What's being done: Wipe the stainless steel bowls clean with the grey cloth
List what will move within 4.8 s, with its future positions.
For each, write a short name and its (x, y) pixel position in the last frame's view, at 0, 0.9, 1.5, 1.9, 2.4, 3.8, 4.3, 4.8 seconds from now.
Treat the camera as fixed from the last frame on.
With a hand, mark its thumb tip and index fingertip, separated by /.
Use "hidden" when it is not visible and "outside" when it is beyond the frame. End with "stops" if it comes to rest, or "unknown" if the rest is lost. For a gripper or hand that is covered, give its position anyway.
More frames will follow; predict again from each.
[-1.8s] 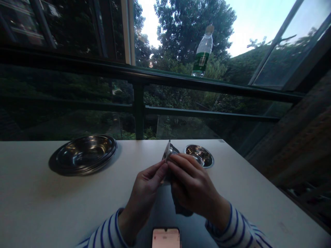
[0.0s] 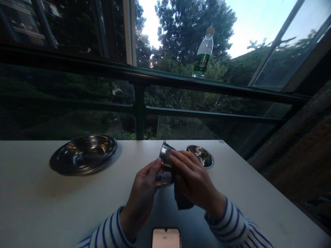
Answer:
left hand: (161, 160)/(170, 159) (164, 163)/(172, 159) (166, 164)/(172, 159) (167, 165)/(173, 160) (166, 164)/(173, 160) (164, 164)/(171, 159) (162, 161)/(169, 157) (161, 162)/(168, 158)
right hand: (177, 173)/(168, 158) (180, 171)/(170, 157) (175, 179)/(165, 163) (175, 181)/(164, 164) (176, 176)/(167, 160) (174, 176)/(166, 157) (176, 175)/(168, 159) (174, 178)/(164, 161)

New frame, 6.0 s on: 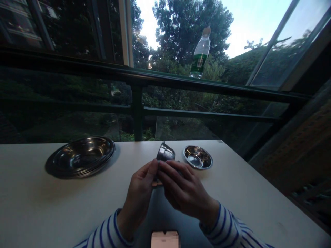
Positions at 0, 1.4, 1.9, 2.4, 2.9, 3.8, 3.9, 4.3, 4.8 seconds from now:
stainless steel bowl: (164, 161) (168, 162) (166, 167) (165, 161) (168, 162) (175, 167) (175, 168) (171, 167) (165, 164)
grey cloth: (171, 186) (172, 185) (180, 193) (174, 189) (176, 191) (191, 184) (191, 184) (184, 186) (171, 186)
left hand: (158, 163)/(167, 159) (160, 164)/(168, 160) (159, 163)/(167, 160) (159, 161)/(168, 156) (163, 165)/(170, 160) (167, 170)/(175, 166) (167, 170)/(175, 165) (163, 168)/(171, 164) (159, 163)/(167, 156)
right hand: (167, 187)/(156, 170) (170, 186)/(160, 169) (176, 176)/(168, 161) (172, 185)/(161, 171) (176, 180)/(166, 164) (190, 155)/(181, 148) (191, 155)/(181, 148) (180, 169)/(171, 155) (168, 187)/(159, 170)

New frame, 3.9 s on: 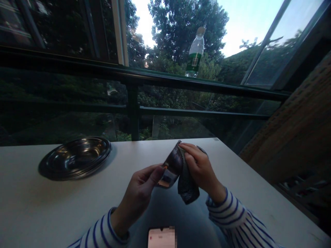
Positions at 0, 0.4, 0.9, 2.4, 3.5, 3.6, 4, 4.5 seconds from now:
stainless steel bowl: (171, 166) (167, 165) (162, 162) (164, 164) (167, 168) (167, 167) (165, 167) (161, 166)
grey cloth: (187, 182) (180, 184) (168, 184) (172, 180) (185, 185) (185, 183) (187, 182) (187, 181)
left hand: (163, 169)/(172, 164) (160, 167)/(168, 162) (155, 162)/(163, 155) (160, 167)/(164, 158) (159, 166)/(167, 160) (157, 164)/(166, 160) (153, 160)/(162, 157) (148, 156)/(155, 154)
right hand: (187, 154)/(177, 147) (176, 167)/(167, 154) (165, 185)/(155, 169) (173, 174)/(165, 159) (182, 160)/(173, 151) (184, 157)/(175, 149) (184, 157)/(174, 149) (184, 156)/(176, 147)

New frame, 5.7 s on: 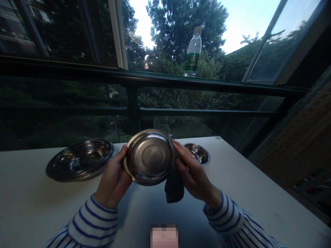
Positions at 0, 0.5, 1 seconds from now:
stainless steel bowl: (150, 157) (160, 176) (159, 180)
grey cloth: (175, 180) (192, 185) (188, 191)
left hand: (130, 148)/(139, 143) (150, 156)/(158, 153) (153, 158)/(160, 157)
right hand: (180, 161)/(173, 143) (183, 163)/(169, 152) (176, 172)/(162, 159)

